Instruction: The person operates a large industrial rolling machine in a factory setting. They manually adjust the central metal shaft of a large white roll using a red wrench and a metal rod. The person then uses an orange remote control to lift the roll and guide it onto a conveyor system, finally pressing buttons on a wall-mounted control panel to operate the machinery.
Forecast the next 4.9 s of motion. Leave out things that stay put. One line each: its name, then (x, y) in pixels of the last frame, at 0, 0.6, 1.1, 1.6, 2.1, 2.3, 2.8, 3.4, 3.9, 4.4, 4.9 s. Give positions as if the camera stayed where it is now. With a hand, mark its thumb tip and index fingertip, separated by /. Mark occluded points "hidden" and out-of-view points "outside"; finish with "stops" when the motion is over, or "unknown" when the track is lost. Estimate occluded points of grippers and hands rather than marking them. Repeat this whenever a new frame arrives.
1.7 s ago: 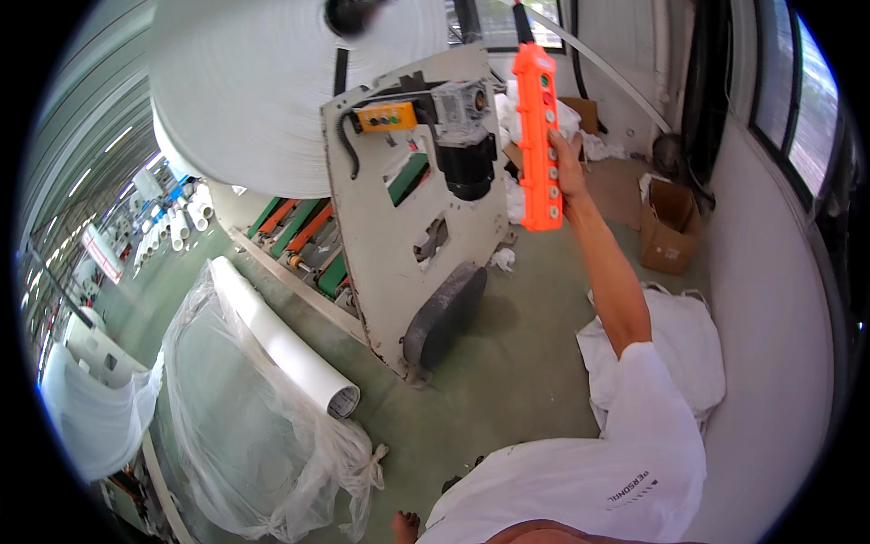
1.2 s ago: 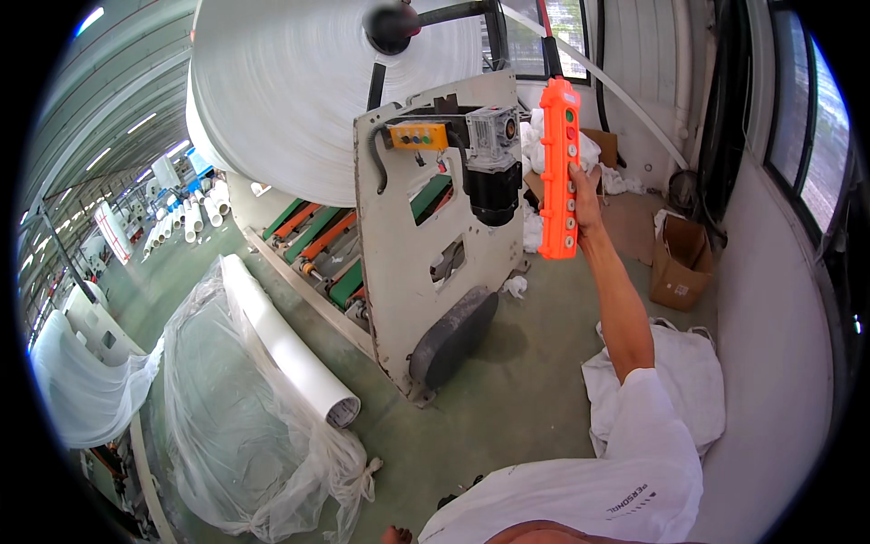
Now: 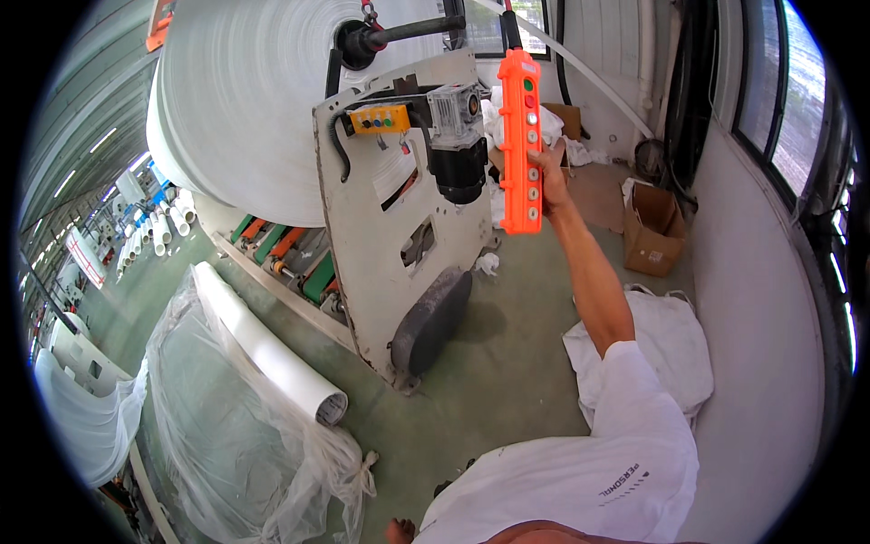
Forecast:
orange pendant remote control: (521, 143) (517, 153) (518, 174) (516, 174) (508, 188) (509, 204) (497, 214) (497, 219) (489, 218) (491, 208) (494, 209)
right hand: (529, 151)/(516, 136) (528, 163)/(516, 147) (527, 186)/(515, 170) (527, 186)/(514, 173) (519, 201)/(507, 186) (520, 220)/(512, 200) (503, 234)/(499, 209) (501, 238)/(498, 215) (493, 237)/(489, 211) (504, 198)/(484, 202) (503, 189)/(484, 201)

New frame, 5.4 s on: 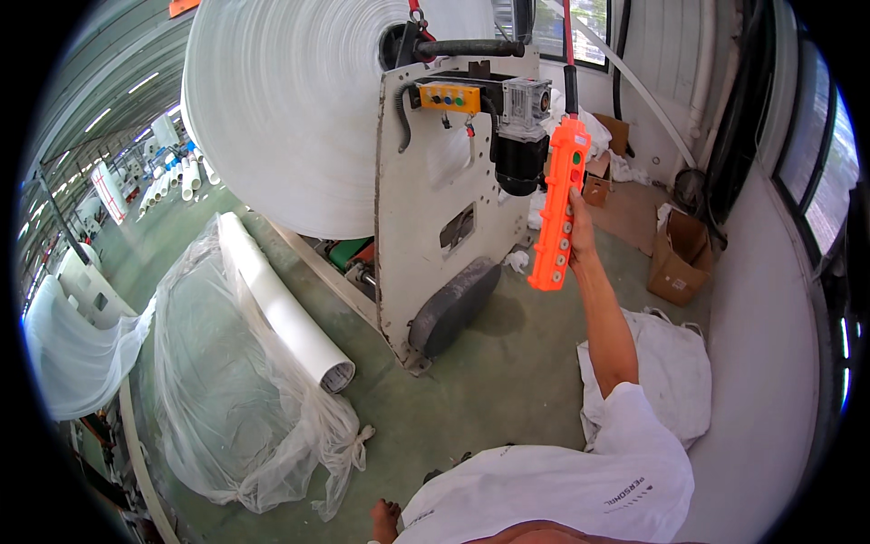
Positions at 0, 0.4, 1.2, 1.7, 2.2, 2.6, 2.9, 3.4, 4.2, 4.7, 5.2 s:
orange pendant remote control: (560, 204) (568, 205) (562, 204) (568, 206) (565, 205) (565, 204) (569, 204) (563, 204) (565, 206) (588, 210) (599, 208)
left hand: (392, 503)/(391, 504) (393, 503)/(391, 503) (393, 504)/(392, 504) (393, 503)/(392, 503) (393, 504)/(392, 504) (393, 503)/(392, 504) (393, 503)/(391, 503) (394, 505)/(393, 506) (393, 505)/(391, 505) (393, 434)/(395, 435) (417, 235)/(419, 234)
right hand: (577, 189)/(560, 207) (587, 194)/(559, 208) (579, 194)/(552, 207) (583, 194)/(561, 209) (582, 196)/(551, 206) (584, 202)/(556, 205) (585, 205)/(554, 209) (577, 215)/(560, 207) (573, 225)/(564, 208) (594, 228)/(584, 210) (617, 213)/(593, 217)

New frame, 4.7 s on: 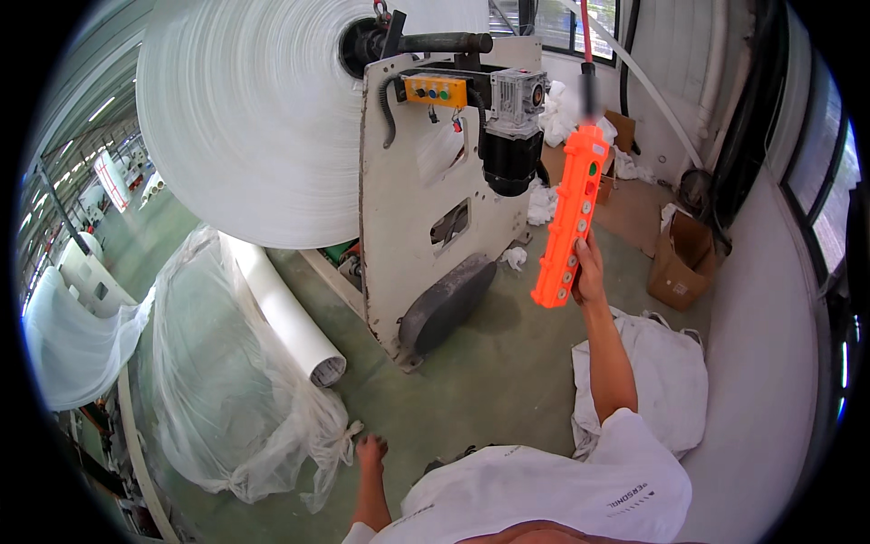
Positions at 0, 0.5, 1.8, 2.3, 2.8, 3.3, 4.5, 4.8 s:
orange pendant remote control: (571, 216) (586, 213) (556, 198) (555, 197) (555, 198) (552, 195) stops
left hand: (370, 436)/(372, 436) (389, 238)/(393, 236) (407, 100)/(425, 106) (414, 100)/(428, 108) (444, 100)/(448, 105) stops
right hand: (576, 238)/(567, 216) (605, 220)/(579, 223) (570, 193)/(548, 195) (572, 193)/(548, 199) (574, 193)/(551, 198) (567, 192)/(547, 195) stops

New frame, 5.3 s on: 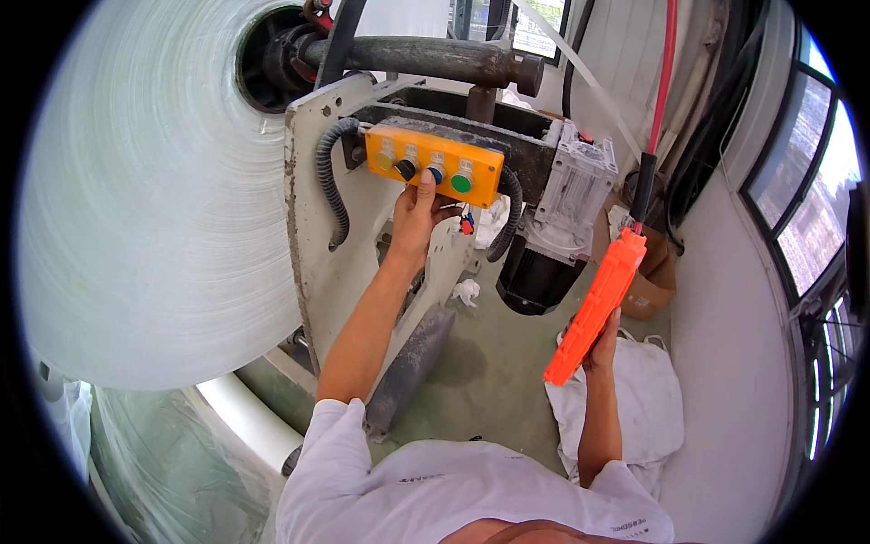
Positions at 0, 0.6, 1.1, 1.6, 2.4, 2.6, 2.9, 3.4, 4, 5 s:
orange pendant remote control: (598, 307) (590, 301) (592, 303) (593, 303) (583, 294) (580, 295) (584, 306) stops
left hand: (425, 171)/(444, 177) (431, 171)/(443, 178) (429, 171)/(443, 179) (431, 171)/(443, 178) (423, 168)/(430, 172) (418, 172)/(426, 174) (425, 173)/(439, 180) stops
right hand: (621, 308)/(587, 304) (613, 300)/(579, 298) (615, 302)/(581, 300) (617, 304)/(582, 302) (609, 288)/(576, 283) (602, 295)/(571, 293) (603, 302)/(574, 298) stops

